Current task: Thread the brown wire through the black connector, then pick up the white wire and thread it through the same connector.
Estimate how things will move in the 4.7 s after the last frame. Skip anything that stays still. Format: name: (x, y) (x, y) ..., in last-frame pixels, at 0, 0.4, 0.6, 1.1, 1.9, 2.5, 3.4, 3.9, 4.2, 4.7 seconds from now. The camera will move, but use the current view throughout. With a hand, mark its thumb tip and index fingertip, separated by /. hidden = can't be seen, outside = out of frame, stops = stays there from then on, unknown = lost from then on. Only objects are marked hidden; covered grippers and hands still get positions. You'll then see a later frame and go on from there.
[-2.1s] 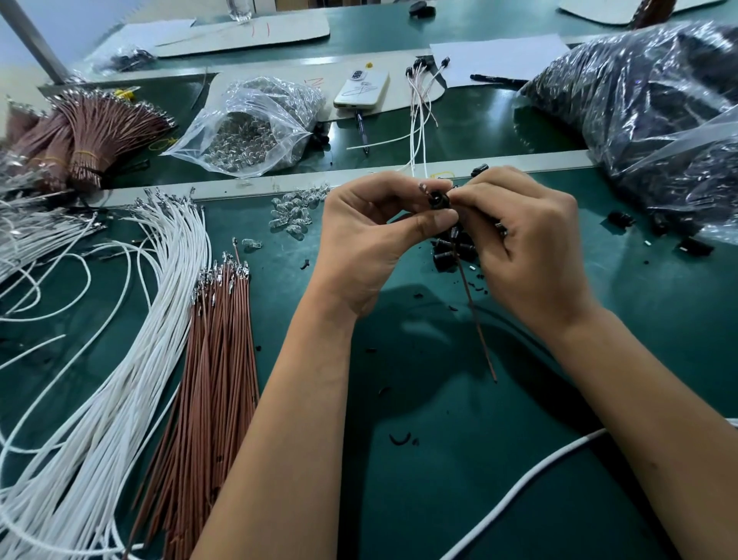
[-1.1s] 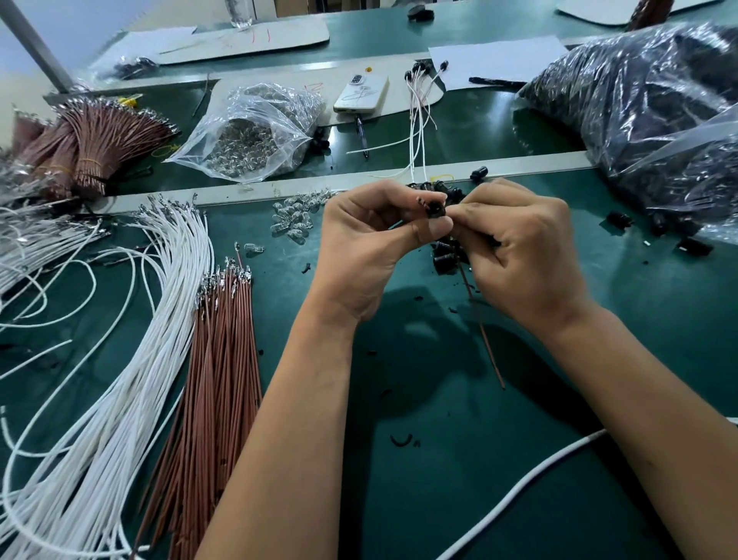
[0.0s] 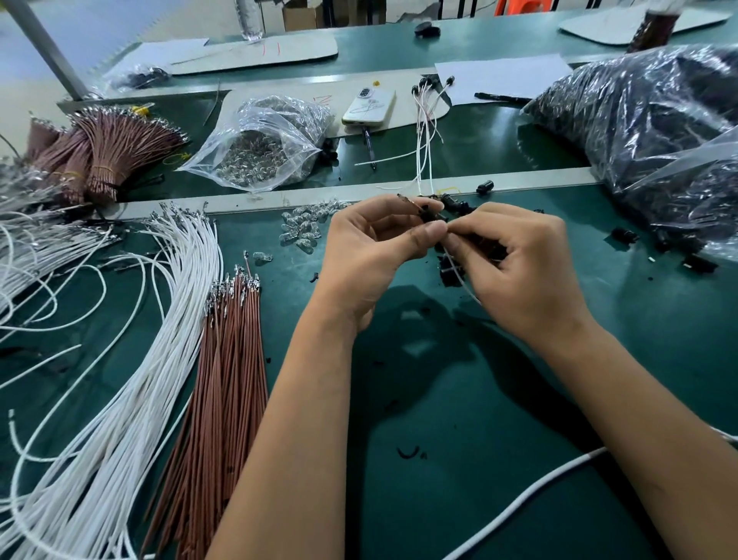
black connector: (428, 216) (438, 214) (439, 213) (441, 213) (453, 221) (455, 222) (442, 220) (444, 226) (441, 221) (439, 227)
brown wire: (409, 203) (430, 208) (432, 209) (421, 216) (403, 228) (409, 228) hidden hidden hidden hidden
thin white wire: (465, 284) (464, 279) (464, 280) (463, 284) (475, 285) (472, 280) (466, 280) (463, 284) (672, 365) (674, 359)
left hand: (440, 235)/(436, 217) (455, 239)/(437, 218) (456, 240)/(437, 220) (459, 237)/(443, 215) (470, 249)/(456, 217) (464, 250)/(453, 210) (454, 244)/(448, 209) (455, 250)/(446, 222) (455, 246)/(445, 225) (451, 246)/(440, 230)
right hand: (447, 233)/(444, 236) (452, 231)/(444, 227) (454, 232)/(448, 229) (455, 233)/(453, 232) (462, 232)/(456, 230) (465, 236)/(464, 245) (457, 228)/(455, 235) (459, 236)/(457, 249) (443, 235)/(450, 245) (448, 253)/(453, 265)

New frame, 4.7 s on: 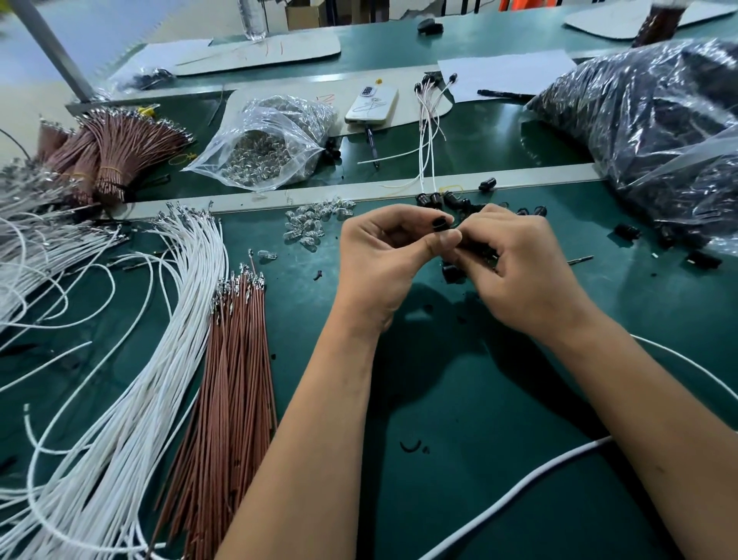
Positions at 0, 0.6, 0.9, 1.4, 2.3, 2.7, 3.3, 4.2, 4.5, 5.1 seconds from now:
black connector: (441, 224) (392, 197) (228, 172) (214, 173) (412, 229) (417, 236) (422, 244) (429, 248) (431, 248) (436, 247)
brown wire: hidden (408, 233) (271, 230) (307, 307) (390, 325) (380, 334) (342, 352) (341, 338) (348, 336) (351, 340)
thin white wire: (675, 353) (495, 314) (405, 303) (368, 321) (523, 374) (513, 367) (515, 394) (481, 424) (474, 432) (460, 430)
small clear plastic insert: (266, 255) (266, 255) hidden hidden (434, 219) (429, 231) (437, 238) (440, 244) stops
left hand: (453, 243)/(442, 226) (403, 207)/(398, 201) (238, 184)/(243, 178) (223, 184)/(237, 189) (419, 252)/(411, 230) (419, 257)/(416, 235) (423, 262)/(424, 236) (426, 263)/(431, 242) (426, 265)/(425, 244) (436, 264)/(434, 249)
right hand: (450, 250)/(455, 261) (410, 269)/(417, 254) (317, 209)/(309, 209) (286, 233)/(278, 245) (444, 219)/(444, 210) (441, 226)/(440, 224) (445, 236)/(445, 229) (441, 251)/(442, 247) (447, 251)/(446, 250) (448, 246)/(451, 245)

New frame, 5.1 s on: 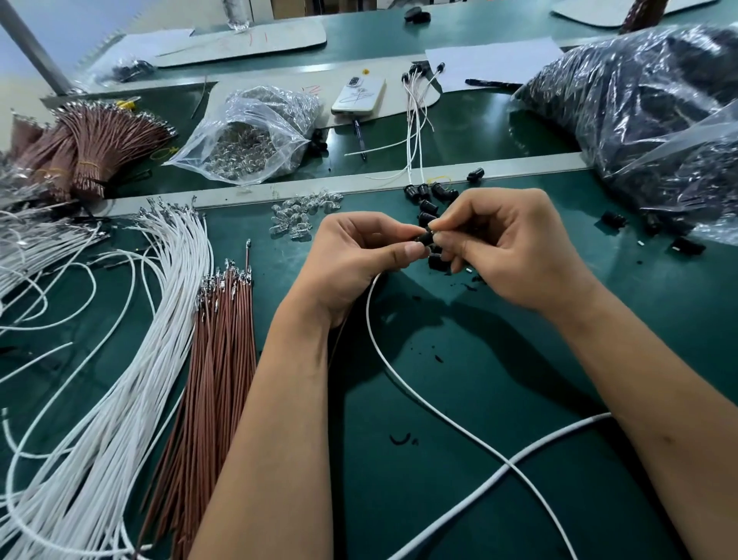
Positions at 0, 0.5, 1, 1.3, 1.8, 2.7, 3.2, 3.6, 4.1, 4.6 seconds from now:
black connector: (423, 239) (433, 241) (430, 243) (424, 244) (429, 236) (432, 233) (406, 200) (437, 203) (430, 212) (422, 203)
brown wire: (339, 335) (342, 338) (342, 333) (341, 334) (343, 337) (351, 336) (347, 350) (379, 306) (388, 306) (413, 316)
thin white wire: (450, 421) (445, 422) (415, 429) (413, 426) (408, 424) (403, 417) (412, 392) (435, 387) (444, 383) (457, 386)
left hand: (423, 256)/(422, 241) (425, 252)/(431, 240) (426, 257)/(424, 240) (425, 261)/(423, 241) (424, 258)/(419, 238) (429, 249)/(422, 235) (414, 224)/(405, 203) (441, 226)/(447, 191) (444, 242)/(435, 209) (437, 230)/(431, 205)
right hand: (436, 238)/(438, 237) (444, 244)/(450, 238) (443, 243)/(445, 242) (438, 245)/(440, 243) (441, 226)/(441, 234) (440, 222)/(448, 233) (482, 184)/(480, 192) (421, 222)/(424, 223) (439, 214)/(429, 215) (427, 216)/(440, 246)

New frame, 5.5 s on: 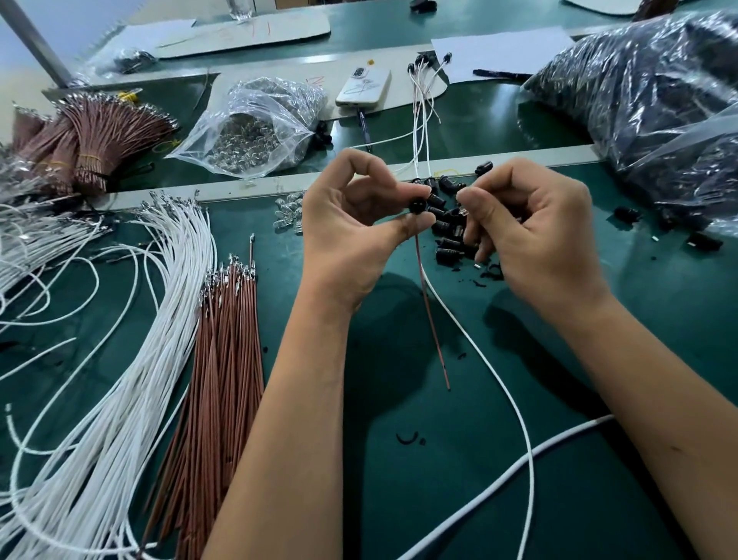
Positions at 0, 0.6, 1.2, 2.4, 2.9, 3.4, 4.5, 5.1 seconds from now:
black connector: (417, 206) (420, 212) (418, 221) (428, 223) (435, 229) (446, 228) (442, 238) (448, 229)
brown wire: (428, 306) (427, 311) (432, 320) (394, 338) (392, 352) (390, 348) (386, 358) (394, 354)
thin white wire: (496, 375) (530, 374) (522, 349) (552, 374) (546, 397) (538, 409) (528, 413) (530, 416)
small clear plastic insert: (462, 210) (436, 208) hidden (437, 215) (446, 218) (457, 220) hidden hidden
left hand: (425, 223)/(392, 191) (427, 229)/(393, 203) (426, 235)/(394, 213) (432, 234)/(423, 220) (439, 247)/(429, 231) (447, 250)/(435, 236) (444, 256)/(432, 243) (453, 249)/(438, 238)
right hand: (462, 184)/(472, 198) (446, 203)/(442, 196) (440, 216)/(439, 214) (451, 223)/(445, 220) (449, 229)/(447, 226) (462, 202)/(455, 222) (448, 223)/(449, 232) (455, 214)/(461, 226)

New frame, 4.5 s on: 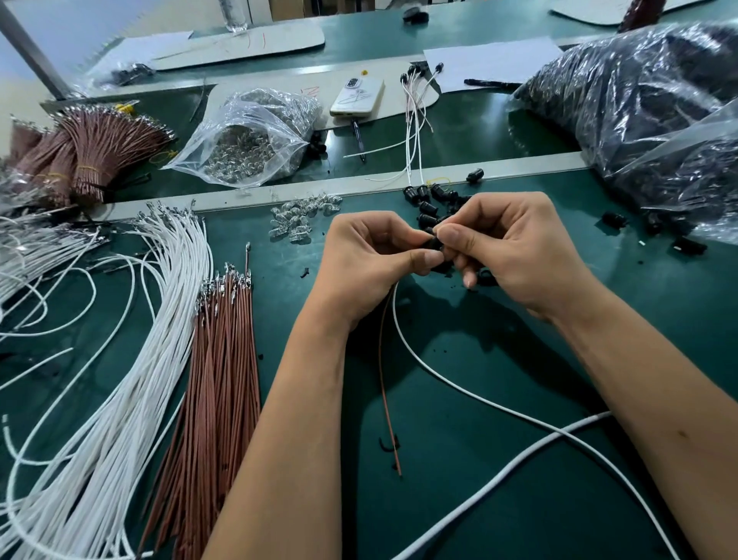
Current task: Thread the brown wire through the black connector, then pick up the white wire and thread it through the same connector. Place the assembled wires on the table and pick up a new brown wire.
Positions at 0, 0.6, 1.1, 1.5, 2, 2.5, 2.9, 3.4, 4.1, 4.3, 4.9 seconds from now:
black connector: (434, 245) (438, 237) (439, 229) (437, 233) (450, 231) (446, 212) (406, 184) (440, 71) (413, 45) (414, 69) (414, 69)
brown wire: (381, 364) (388, 360) (389, 355) (384, 357) (383, 358) (403, 349) (422, 333) (454, 203) (423, 105) hidden hidden
thin white wire: (519, 416) (522, 418) (518, 415) (513, 424) (509, 421) (502, 409) (513, 400) (492, 327) (408, 117) (408, 101) (411, 154)
left hand: (436, 263)/(423, 250) (444, 256)/(429, 245) (444, 245)/(433, 237) (444, 250)/(432, 243) (448, 252)/(433, 241) (447, 228)/(432, 223) (424, 195)/(403, 201) (433, 172)/(446, 203) (407, 127)/(404, 149) (412, 117)/(391, 119) (440, 209)/(430, 196)
right hand: (439, 231)/(440, 239) (445, 221)/(451, 233) (448, 214)/(450, 224) (444, 217)/(450, 233) (458, 208)/(461, 225) (468, 181)/(452, 209) (396, 248)/(399, 264) (419, 114)/(417, 130) (421, 52)/(415, 59) (422, 76)/(428, 74) (473, 191)/(475, 184)

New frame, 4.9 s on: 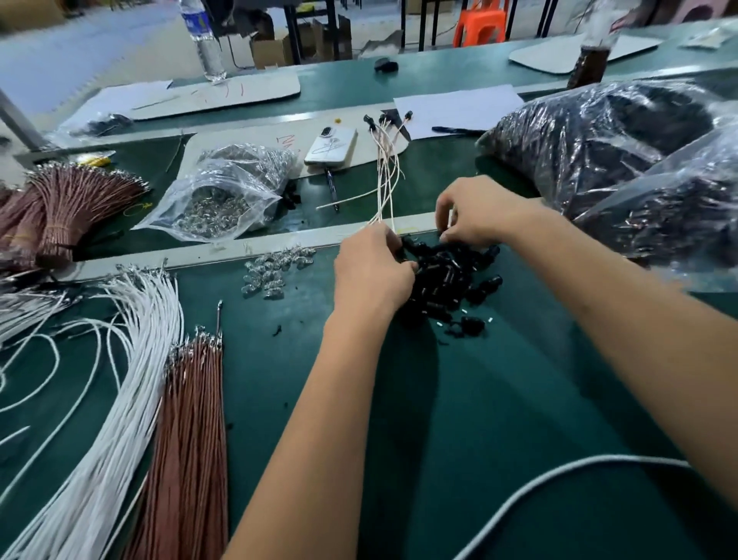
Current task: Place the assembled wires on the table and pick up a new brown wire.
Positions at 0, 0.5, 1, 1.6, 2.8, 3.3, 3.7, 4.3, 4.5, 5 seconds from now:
brown wire: hidden hidden hidden hidden (456, 322) (456, 318) (440, 355) (432, 296) (457, 266) (486, 252)
brown wire: hidden hidden hidden hidden (430, 264) (332, 279) (404, 336) (280, 326) (249, 393) (249, 393)
black connector: hidden (303, 275) hidden hidden hidden hidden hidden hidden hidden (382, 293)
left hand: (411, 263)/(401, 251) (301, 271)/(298, 275) (158, 290)/(155, 299) (203, 235)/(198, 238) (405, 308)/(404, 297) (322, 292)/(319, 288) (409, 330)/(425, 319) (235, 299)/(251, 281) (358, 285)/(348, 265) (385, 309)/(362, 281)
right hand: (443, 241)/(444, 234) (307, 294)/(330, 292) (200, 394)/(216, 399) (239, 344)/(232, 358) (438, 274)/(416, 286) (440, 278)/(426, 296) (407, 302)/(402, 327) (433, 273)/(418, 270) (459, 255)/(448, 249) (491, 248)/(479, 237)

